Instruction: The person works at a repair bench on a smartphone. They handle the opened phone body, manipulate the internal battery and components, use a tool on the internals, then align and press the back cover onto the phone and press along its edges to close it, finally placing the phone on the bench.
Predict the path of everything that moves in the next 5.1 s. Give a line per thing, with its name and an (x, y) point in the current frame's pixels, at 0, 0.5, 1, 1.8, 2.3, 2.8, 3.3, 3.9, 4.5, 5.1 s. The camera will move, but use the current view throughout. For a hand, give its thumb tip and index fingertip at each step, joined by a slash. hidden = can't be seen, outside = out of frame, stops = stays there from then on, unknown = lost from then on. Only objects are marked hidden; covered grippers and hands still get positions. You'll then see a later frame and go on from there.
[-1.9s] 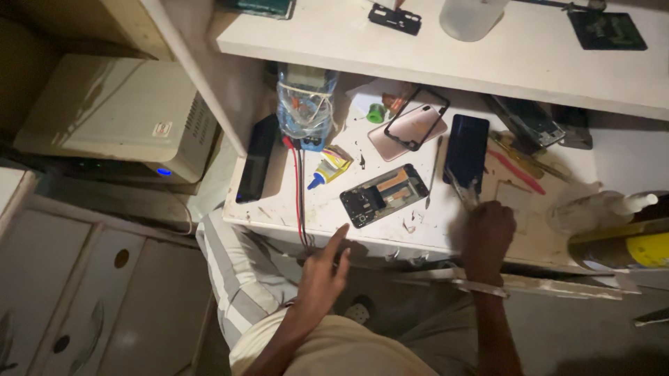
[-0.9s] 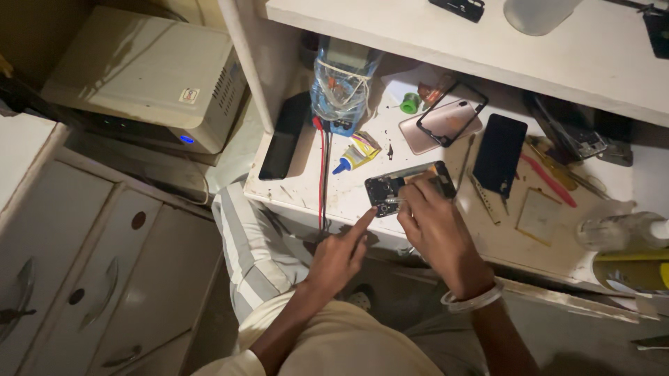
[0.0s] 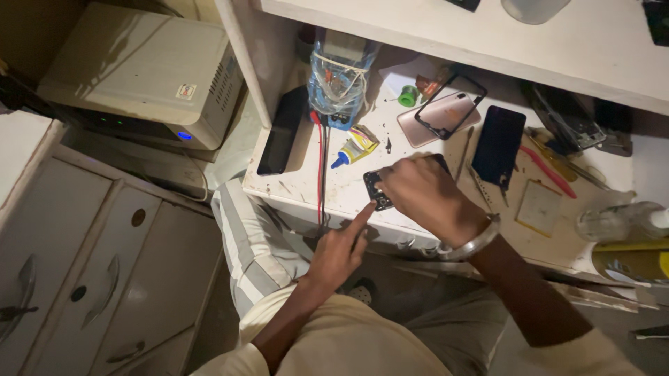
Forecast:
opened smartphone body: (406, 181) (406, 181) (406, 181) (406, 181) (406, 181) (406, 181) (406, 181) (406, 181) (404, 182) (373, 229)
straight metal tweezers: hidden hidden hidden hidden hidden hidden (506, 193) (516, 209) (516, 217) (516, 217)
left hand: (364, 238)/(370, 202) (366, 238)/(370, 200) (364, 238)/(370, 201) (359, 239)/(368, 199) (361, 237)/(370, 198) (357, 234)/(365, 199) (358, 231)/(367, 198) (362, 229)/(368, 198) (365, 231)/(369, 205) (364, 232)/(367, 218)
right hand: (388, 186)/(387, 179) (380, 193)/(391, 191) (381, 194)/(385, 177) (383, 177)/(379, 169) (367, 178)/(377, 178) (379, 184)/(378, 180) (495, 189)/(492, 181) (505, 212)/(517, 212) (416, 200)/(400, 164) (380, 260)/(391, 212)

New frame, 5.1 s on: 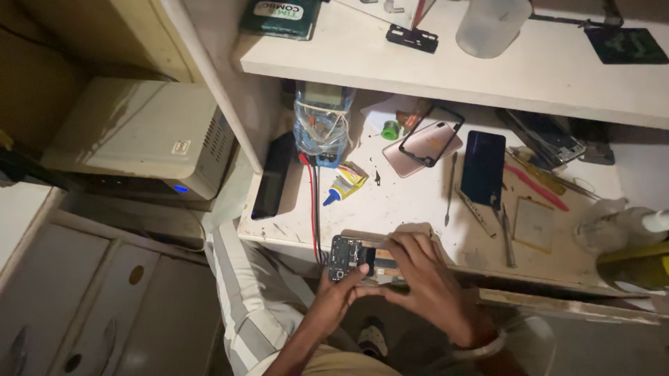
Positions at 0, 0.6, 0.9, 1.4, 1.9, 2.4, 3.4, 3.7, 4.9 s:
opened smartphone body: (371, 262) (376, 283) (370, 305) (373, 308) (369, 301) (368, 301) (367, 301) (367, 301) (377, 311)
left hand: (363, 266)/(365, 251) (361, 287)/(359, 274) (352, 309)/(359, 293) (352, 310)/(362, 295) (349, 303)/(357, 293) (348, 303)/(359, 292) (346, 303)/(354, 289) (349, 302)/(356, 285) (358, 308)/(366, 298)
right hand: (383, 294)/(387, 244) (409, 217)/(404, 198) (415, 229)/(422, 208) (395, 248)/(421, 211) (455, 234)/(472, 204) (466, 248)/(477, 226) (457, 232)/(470, 209) (463, 223)/(479, 200) (361, 214)/(371, 180)

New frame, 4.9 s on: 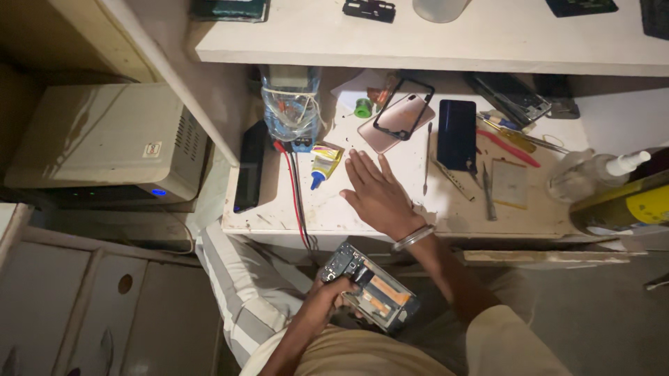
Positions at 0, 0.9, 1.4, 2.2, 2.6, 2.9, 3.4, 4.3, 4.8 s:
opened smartphone body: (370, 286) (372, 289) (370, 288) (367, 289) (369, 271) (369, 253) (369, 248) (399, 217) (405, 205)
thin metal spudger: (428, 159) (428, 159) (435, 147) (471, 165) (467, 163) stops
curved metal tweezers: (453, 180) (453, 180) (464, 182) (477, 180) stops
left hand: (352, 286)/(358, 276) (355, 287)/(363, 278) (354, 286)/(361, 280) (353, 284)/(353, 286) (358, 268)/(362, 257) (363, 247)/(364, 232) (361, 221)/(361, 213) (348, 261)/(347, 233) (429, 370)/(447, 346)
right hand: (343, 195)/(349, 161) (368, 195)/(377, 167) (395, 181)/(420, 152) (444, 187)/(460, 162) (446, 219)/(439, 208) (404, 263)/(398, 257) (405, 266)/(399, 258) (422, 238)/(417, 235) (433, 222)/(427, 219)

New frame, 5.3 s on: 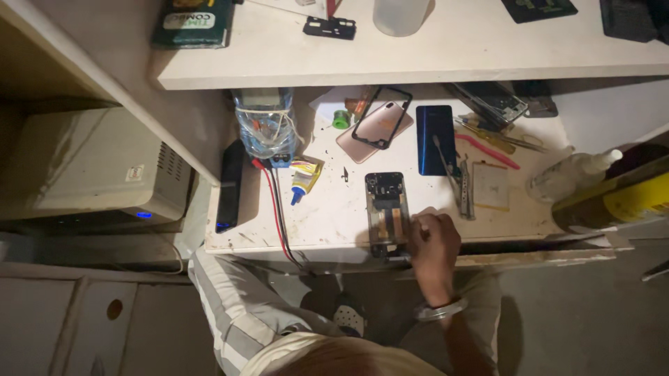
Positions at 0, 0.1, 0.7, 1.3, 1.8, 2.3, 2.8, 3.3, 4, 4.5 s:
black plastic phone frame: (382, 117) (382, 117) (382, 117) (385, 123) (384, 126) (384, 126) (384, 126) (384, 126) (376, 128) (358, 143)
left hand: (374, 354)/(380, 330) (355, 298)/(362, 292) (379, 243)/(386, 256) (378, 243)/(389, 253) (374, 248)/(384, 255) (374, 252)/(385, 258) (375, 248)/(386, 257) (367, 172)/(358, 179) (375, 156)/(369, 146) (353, 169)/(355, 160)
right hand: (414, 222)/(417, 220) (415, 220)/(416, 220) (407, 157)/(412, 146) (384, 145)/(381, 121) (467, 214)/(470, 210) (466, 223)/(469, 205) (467, 222)/(473, 200) (469, 217)/(467, 206) (463, 217)/(470, 202) (438, 155)/(463, 141)

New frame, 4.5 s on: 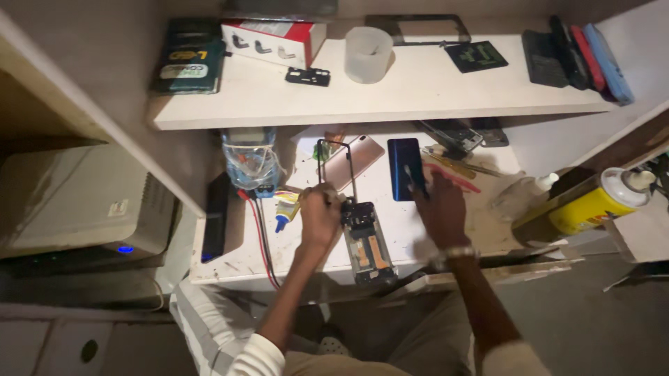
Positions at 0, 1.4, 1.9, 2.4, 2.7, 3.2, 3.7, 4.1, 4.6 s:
opened smartphone body: (368, 243) (364, 244) (365, 245) (365, 243) (365, 244) (366, 244) (366, 246) (372, 267) (375, 293)
black plastic phone frame: (337, 173) (362, 246) (364, 245) (365, 243) (365, 244) (366, 244) (366, 246) (372, 266) (374, 292)
left hand: (333, 197)/(334, 189) (360, 278)/(347, 253) (357, 275)/(344, 247) (355, 272)/(347, 241) (355, 273)/(349, 239) (355, 276)/(343, 245) (353, 280)/(344, 250) (354, 302)/(348, 269) (353, 339)/(354, 312)
right hand: (409, 182)/(430, 169) (386, 273)/(393, 261) (387, 269)/(388, 263) (387, 271)/(389, 264) (387, 271)/(388, 264) (389, 266)/(390, 263) (388, 272)/(388, 274) (405, 259)/(392, 253) (401, 259)/(392, 263)

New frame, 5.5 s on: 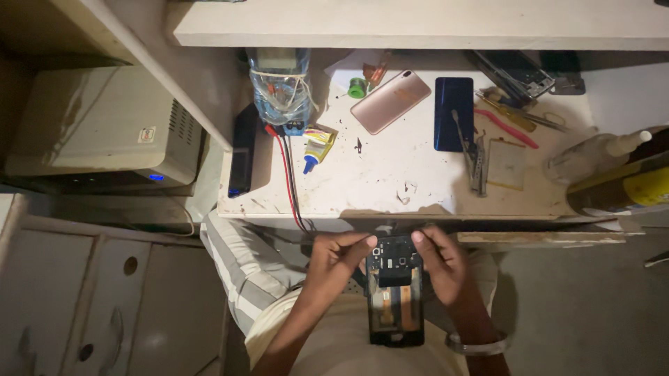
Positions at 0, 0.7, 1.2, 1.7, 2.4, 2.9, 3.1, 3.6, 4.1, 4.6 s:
opened smartphone body: (395, 290) (401, 295) (400, 293) (398, 289) (372, 267) (367, 262) (370, 262) (365, 241) (357, 228) (368, 227)
black plastic phone frame: (395, 290) (401, 295) (400, 293) (398, 289) (372, 267) (367, 262) (370, 262) (365, 241) (357, 228) (368, 227)
dark blue phone panel: (454, 114) (454, 114) (454, 114) (454, 114) (453, 110) (469, 77) (472, 74) (386, 204) (383, 224) (431, 216)
left hand: (372, 241)/(379, 243) (391, 242)/(392, 245) (396, 244)/(393, 250) (390, 243)/(396, 243) (371, 267)/(385, 263) (366, 255)/(383, 258) (366, 256)/(383, 258) (356, 234)/(383, 237) (370, 236)/(371, 224) (370, 225)/(383, 223)
right hand: (418, 238)/(413, 252) (420, 237)/(423, 254) (419, 242)/(420, 253) (413, 240)/(411, 248) (424, 112)/(479, 91) (449, 89)/(466, 67) (469, 89)/(475, 48) (398, 228)/(388, 193) (403, 256)/(382, 232) (441, 241)/(439, 200)

